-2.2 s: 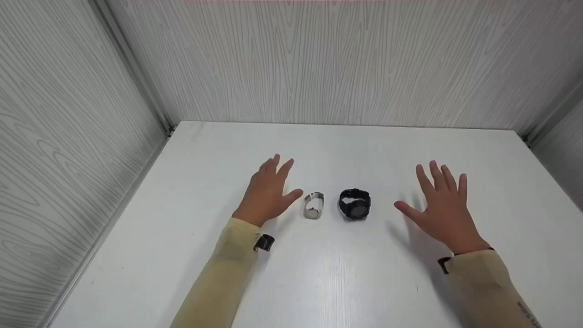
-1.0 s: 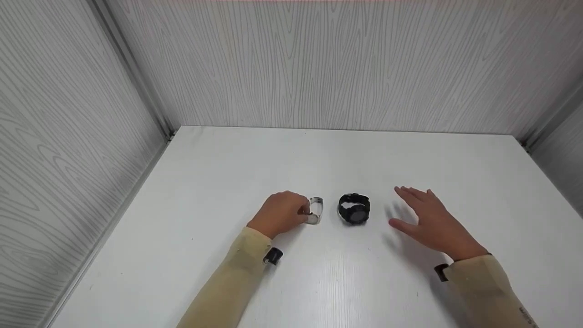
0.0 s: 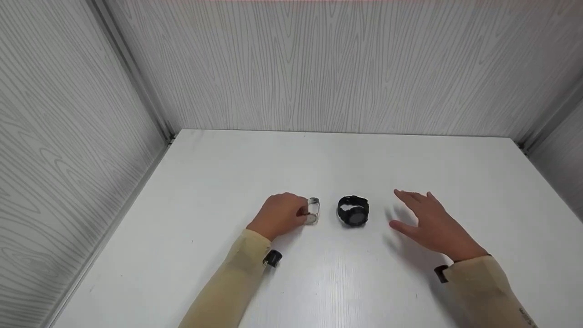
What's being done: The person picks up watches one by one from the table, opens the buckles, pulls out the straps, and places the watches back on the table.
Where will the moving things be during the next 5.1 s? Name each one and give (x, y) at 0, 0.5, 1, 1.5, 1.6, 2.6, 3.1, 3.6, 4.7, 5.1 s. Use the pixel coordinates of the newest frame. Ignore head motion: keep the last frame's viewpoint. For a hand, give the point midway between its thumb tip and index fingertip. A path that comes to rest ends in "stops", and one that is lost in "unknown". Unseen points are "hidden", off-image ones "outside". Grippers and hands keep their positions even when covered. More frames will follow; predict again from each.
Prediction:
white strap watch: (312, 211) (312, 193) (323, 183) (347, 188) (351, 191) (361, 203) (368, 206) (363, 208) (362, 207) (363, 201)
left hand: (303, 213) (301, 197) (313, 190) (330, 195) (334, 198) (345, 209) (350, 186) (354, 206) (354, 198) (352, 197)
right hand: (389, 203) (388, 204) (382, 199) (368, 193) (364, 194) (365, 198) (372, 196) (366, 197) (368, 195) (370, 189)

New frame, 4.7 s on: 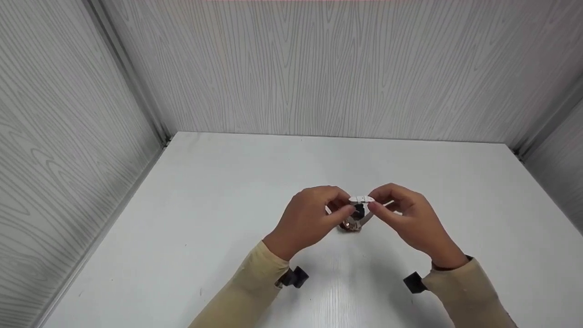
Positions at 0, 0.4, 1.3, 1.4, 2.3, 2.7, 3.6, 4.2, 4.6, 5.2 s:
left hand: (349, 203) (348, 202) (349, 198) (349, 198) (357, 205) (356, 208) (358, 207) (357, 213) stops
right hand: (363, 200) (365, 194) (365, 199) (364, 197) (359, 204) (356, 207) (360, 207) (359, 212) (363, 214) (363, 216)

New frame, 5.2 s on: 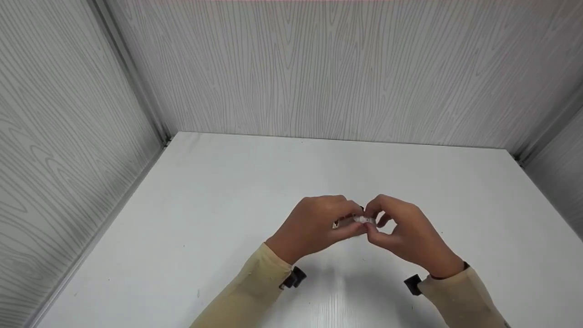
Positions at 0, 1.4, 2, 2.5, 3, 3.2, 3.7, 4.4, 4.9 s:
white strap watch: (358, 220) (354, 220) (353, 222) (353, 227) (354, 230) (356, 233) (358, 233) (359, 230) (356, 220)

